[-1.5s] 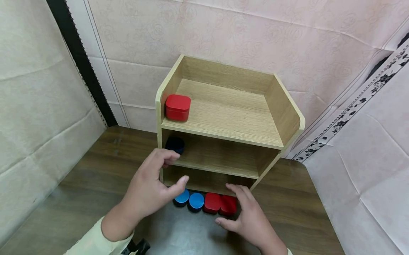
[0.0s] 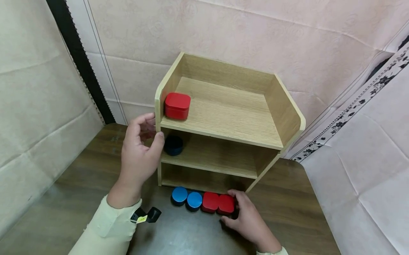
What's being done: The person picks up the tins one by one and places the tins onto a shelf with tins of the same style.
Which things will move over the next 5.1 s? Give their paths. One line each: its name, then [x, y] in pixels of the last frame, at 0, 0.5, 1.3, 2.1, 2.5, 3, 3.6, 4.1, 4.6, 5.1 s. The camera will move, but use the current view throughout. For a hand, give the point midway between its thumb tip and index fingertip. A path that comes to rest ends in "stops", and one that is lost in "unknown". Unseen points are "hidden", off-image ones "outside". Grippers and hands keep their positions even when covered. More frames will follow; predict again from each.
red square tin: [226, 204] [226, 204] [229, 201] [229, 196] [229, 185] [231, 169] [231, 139] [223, 120] [215, 113] [210, 111]
right hand: [223, 205] [224, 205] [228, 202] [226, 197] [227, 185] [229, 170] [229, 141] [221, 121] [212, 113] [208, 111]

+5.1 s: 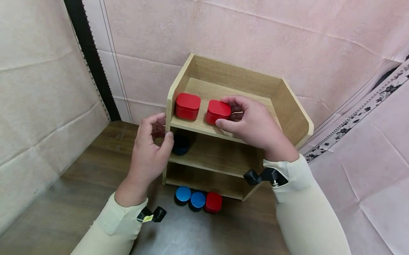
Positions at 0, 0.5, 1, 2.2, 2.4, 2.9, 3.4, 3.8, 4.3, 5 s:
right hand: [217, 112] [217, 112] [228, 108] [232, 170] [231, 179] [226, 188] [220, 193] [216, 195] [213, 198] [210, 203]

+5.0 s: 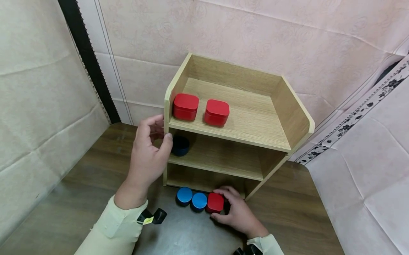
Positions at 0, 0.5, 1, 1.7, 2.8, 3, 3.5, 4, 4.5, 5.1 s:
red square tin: [215, 203] [216, 202] [216, 201] [217, 201] [219, 200] [220, 199] [222, 198] [229, 193] [237, 187] [246, 173]
right hand: [211, 203] [211, 203] [211, 202] [212, 202] [214, 201] [215, 200] [217, 198] [224, 193] [232, 186] [241, 172]

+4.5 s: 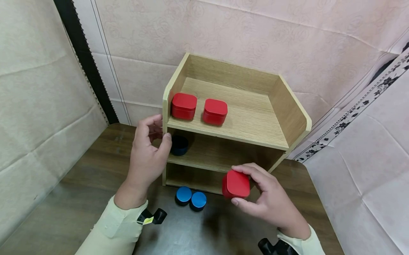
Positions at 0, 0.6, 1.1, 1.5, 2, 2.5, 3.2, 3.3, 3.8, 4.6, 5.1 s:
red square tin: [236, 185] [245, 171] [256, 149] [259, 130] [251, 117] [245, 115] stops
right hand: [231, 185] [240, 171] [251, 149] [253, 128] [246, 115] [240, 111] [238, 112] [238, 112] [237, 112] [241, 107] [249, 110]

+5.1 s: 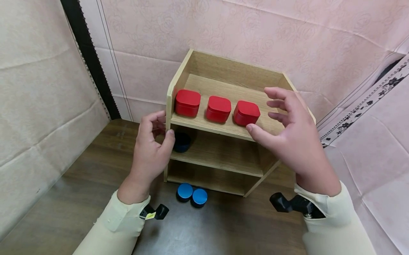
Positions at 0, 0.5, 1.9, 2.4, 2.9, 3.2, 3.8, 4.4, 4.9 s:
right hand: [254, 108] [251, 130] [220, 183] [210, 190] [206, 189] [204, 190] [201, 192] [200, 195] [198, 198]

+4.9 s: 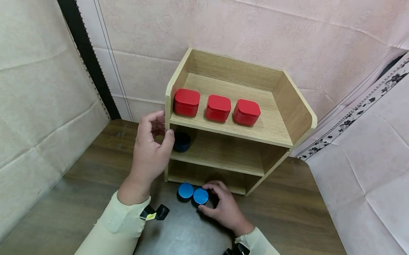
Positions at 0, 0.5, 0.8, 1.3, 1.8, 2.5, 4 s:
blue round tin: [200, 197] [200, 197] [200, 198] [201, 198] [203, 198] [205, 197] [217, 168]
right hand: [199, 198] [199, 198] [198, 198] [200, 199] [201, 199] [204, 198] [215, 169]

